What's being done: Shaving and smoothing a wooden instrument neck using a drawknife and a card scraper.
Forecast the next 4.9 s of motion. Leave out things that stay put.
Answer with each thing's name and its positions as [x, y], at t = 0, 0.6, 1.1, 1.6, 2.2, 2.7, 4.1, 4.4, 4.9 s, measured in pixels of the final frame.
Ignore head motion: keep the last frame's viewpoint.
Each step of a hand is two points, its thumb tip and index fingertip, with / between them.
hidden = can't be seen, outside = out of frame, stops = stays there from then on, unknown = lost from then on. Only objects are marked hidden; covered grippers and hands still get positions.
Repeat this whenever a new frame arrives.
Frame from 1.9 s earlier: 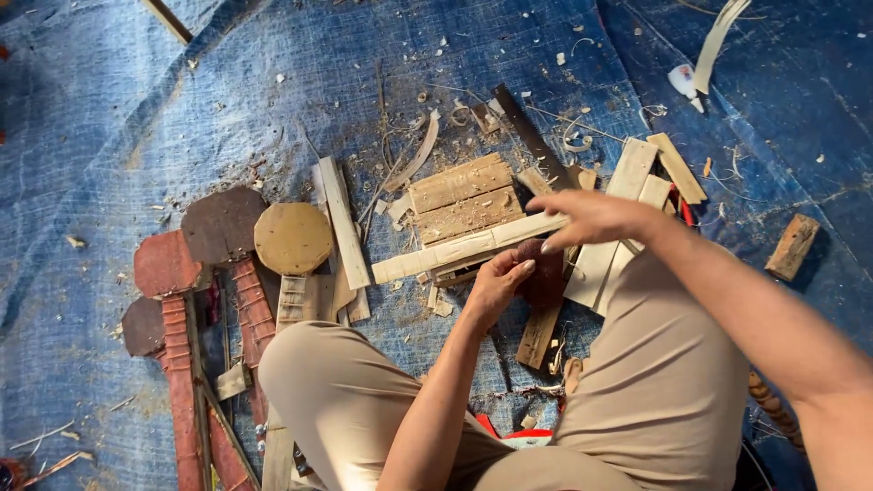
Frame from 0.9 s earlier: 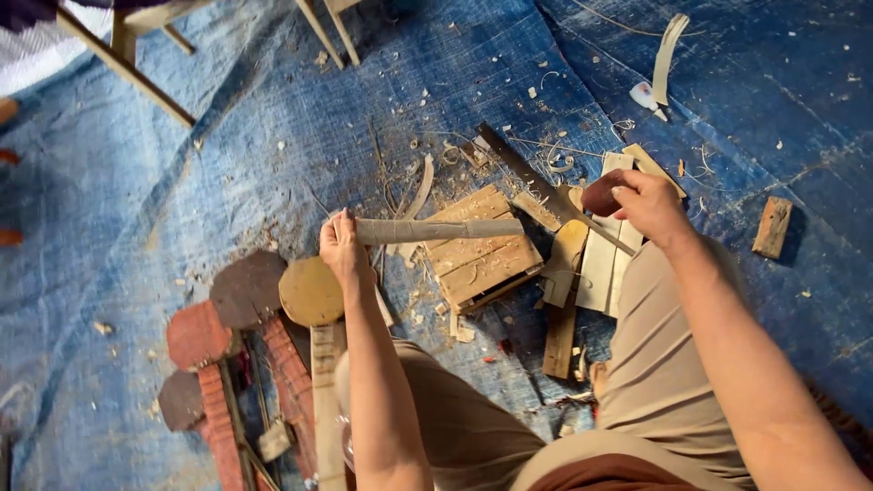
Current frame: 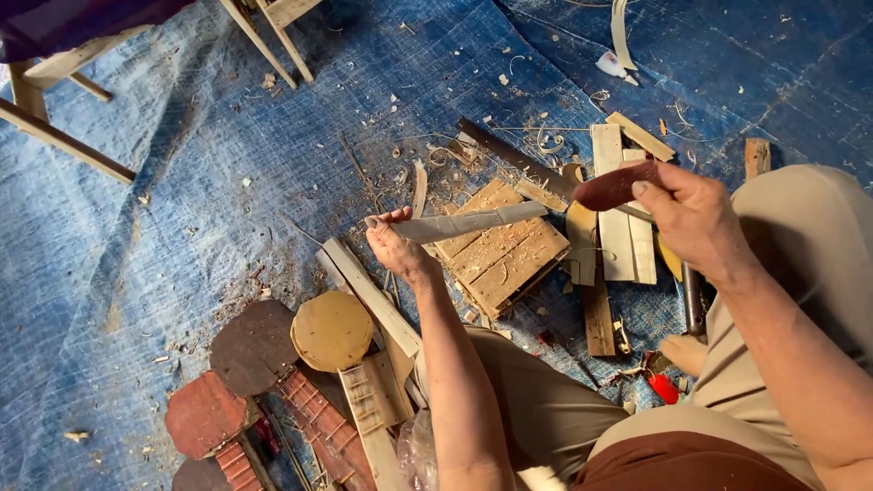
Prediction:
pale flat wooden neck strip: [464, 224] [446, 202] [466, 204] [474, 216] [504, 218] [505, 213] [489, 211] [476, 229] [471, 222]
reddish-brown sandpaper piece: [611, 187] [592, 224] [562, 254] [545, 247] [496, 220] [526, 283] [479, 208] [488, 232] [493, 225]
left hand: [369, 222]/[389, 216] [351, 209]/[375, 204] [375, 192]/[396, 192] [396, 202]/[416, 203] [429, 238]/[434, 243] [476, 279]/[443, 266] [440, 198]/[445, 206] [429, 206]/[435, 215] [418, 202]/[429, 215]
right hand: [641, 192]/[625, 168] [601, 221]/[593, 212] [576, 245]/[576, 234] [543, 242]/[544, 233] [502, 243]/[483, 231] [540, 288]/[525, 274] [501, 236]/[478, 213] [501, 239]/[476, 223] [501, 245]/[481, 226]

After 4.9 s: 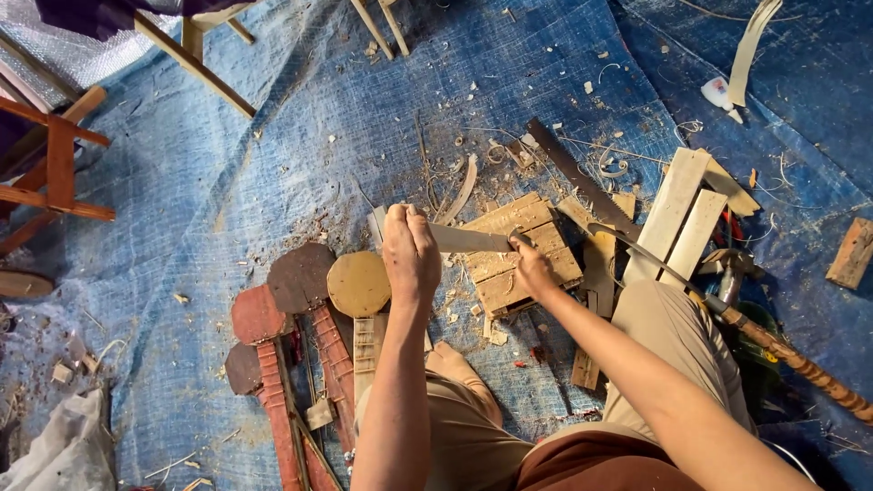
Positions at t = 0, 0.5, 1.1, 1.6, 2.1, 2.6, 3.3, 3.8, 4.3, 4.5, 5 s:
pale flat wooden neck strip: [458, 240] [458, 239] [462, 239] [468, 236] [471, 242] [482, 247] [479, 245] [483, 250] [471, 249] [479, 251] [480, 246]
reddish-brown sandpaper piece: [518, 240] [494, 233] [488, 233] [487, 235] [485, 237] [515, 251] [500, 244] [528, 254] [503, 241] [521, 252] [517, 248]
left hand: [410, 209]/[422, 222] [414, 211]/[427, 222] [423, 210]/[433, 222] [424, 209]/[432, 220] [436, 208]/[444, 217] [445, 215]/[457, 218] [448, 213]/[454, 219] [442, 210]/[452, 217] [434, 209]/[441, 214] [440, 214]/[449, 219] [438, 203]/[450, 206]
right hand: [521, 262]/[507, 237] [499, 252]/[485, 229] [499, 258]/[483, 227] [467, 261]/[444, 229] [497, 255]/[474, 230] [524, 269]/[507, 246] [507, 266]/[489, 241] [521, 256]/[519, 257] [509, 259]/[494, 231] [530, 266]/[516, 254] [519, 256]/[513, 244]

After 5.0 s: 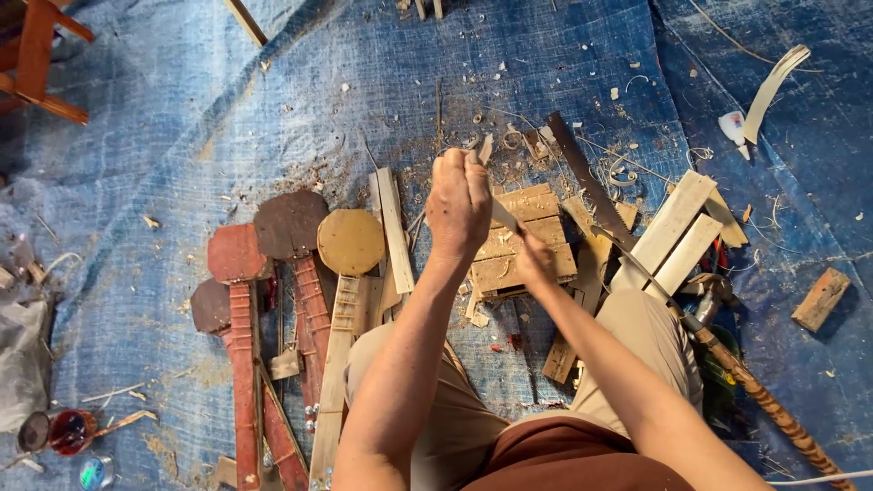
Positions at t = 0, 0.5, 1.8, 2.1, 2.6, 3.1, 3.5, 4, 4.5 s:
pale flat wooden neck strip: [501, 213] [520, 211] [479, 228] [486, 214] [474, 206] [480, 206] [500, 218] [504, 214] [497, 208]
reddish-brown sandpaper piece: [518, 230] [535, 189] [518, 252] [519, 226] [491, 201] [496, 206] [527, 242] [514, 212] [506, 202]
left hand: [469, 161]/[477, 168] [531, 171]/[518, 170] [463, 172]/[465, 171] [463, 166]/[475, 182] [458, 164]/[469, 182] [470, 163]/[479, 185] [483, 169]/[491, 188] stops
right hand: [519, 238]/[515, 226] [533, 221]/[531, 207] [520, 268]/[509, 246] [521, 247]/[506, 227] [499, 233]/[491, 203] [502, 229]/[484, 209] [524, 237]/[522, 250] [508, 213]/[497, 211] [500, 210]/[485, 201]

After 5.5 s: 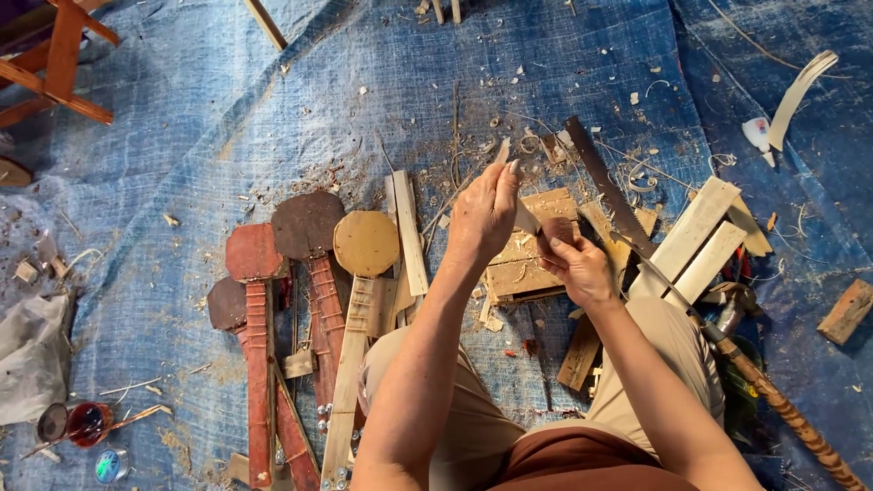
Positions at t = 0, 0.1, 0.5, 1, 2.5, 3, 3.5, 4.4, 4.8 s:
pale flat wooden neck strip: [525, 218] [527, 219] [522, 210] [511, 207] [513, 239] [507, 246] [512, 233] [495, 217] [488, 213]
reddish-brown sandpaper piece: [555, 235] [558, 239] [532, 222] [522, 214] hidden hidden hidden [533, 220] [525, 229]
right hand: [551, 241]/[561, 242] [561, 240]/[573, 242] [540, 241]/[542, 227] [526, 233]/[519, 229] [503, 242]/[505, 217] [498, 250]/[501, 229] [501, 242]/[506, 224] [532, 234]/[524, 228] [527, 239]/[518, 222]

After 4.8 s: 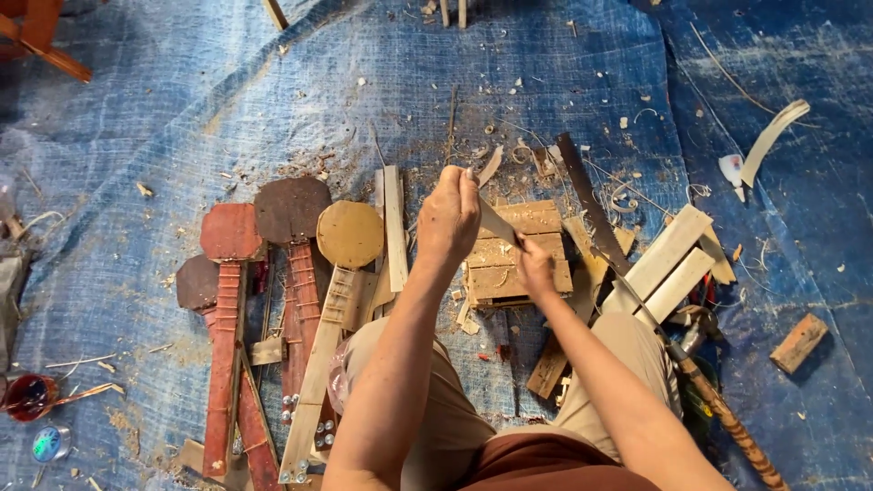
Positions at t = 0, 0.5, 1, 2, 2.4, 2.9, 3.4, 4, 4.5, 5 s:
reddish-brown sandpaper piece: [520, 239] [499, 219] [504, 217] [513, 227] [513, 225] [519, 239] [525, 238] [523, 238] [510, 227] [498, 215]
left hand: [471, 174]/[476, 189] [475, 181]/[478, 195] [477, 184]/[481, 192] [483, 177]/[486, 188] [485, 175]/[487, 184] [482, 174]/[490, 183] [481, 172]/[483, 183] [483, 174]/[488, 185] [483, 174]/[484, 183] [478, 169]/[482, 170]
right hand: [520, 249]/[513, 231] [504, 235]/[495, 216] [510, 236]/[491, 207] [511, 246]/[504, 233] [516, 245]/[510, 231] [524, 248]/[516, 245] [523, 245]/[519, 241] [522, 246]/[516, 247] [513, 241]/[504, 226] [490, 229]/[479, 200]

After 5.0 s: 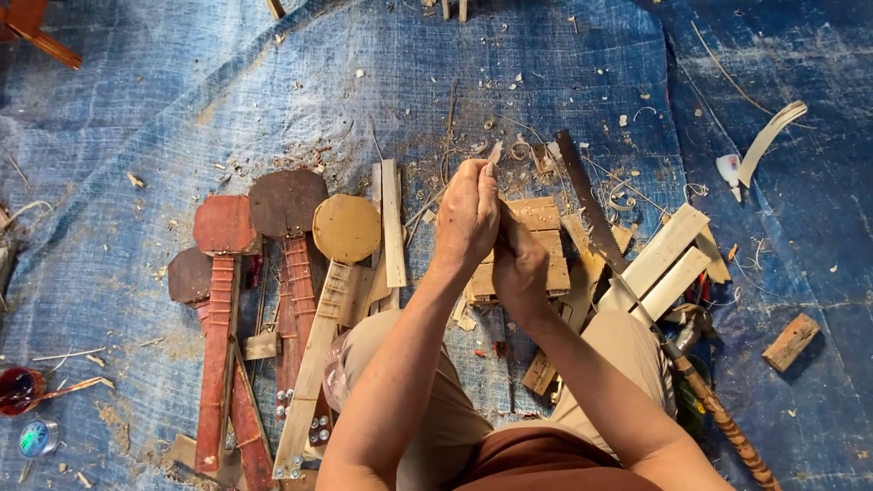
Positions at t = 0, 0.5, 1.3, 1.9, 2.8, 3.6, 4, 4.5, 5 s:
pale flat wooden neck strip: [499, 209] [511, 222] [508, 218] [511, 228] [506, 213] [526, 217] [529, 224] [516, 215] [511, 218]
reddish-brown sandpaper piece: [506, 217] [522, 227] [515, 220] [526, 243] [512, 224] [533, 279] [538, 276] [523, 223] [527, 223]
left hand: [488, 170]/[492, 171] [501, 174]/[501, 179] [500, 173]/[501, 179] [503, 176]/[502, 182] [506, 173]/[504, 180] [546, 208]/[525, 188] [530, 195]/[505, 191] [513, 187]/[504, 192] [498, 181]/[490, 197]
right hand: [497, 230]/[487, 201] [521, 241]/[510, 227] [510, 231]/[500, 216] [529, 258]/[519, 255] [514, 240]/[503, 221] [540, 278]/[546, 275] [543, 269]/[551, 266] [522, 228]/[505, 231] [522, 233]/[514, 213]

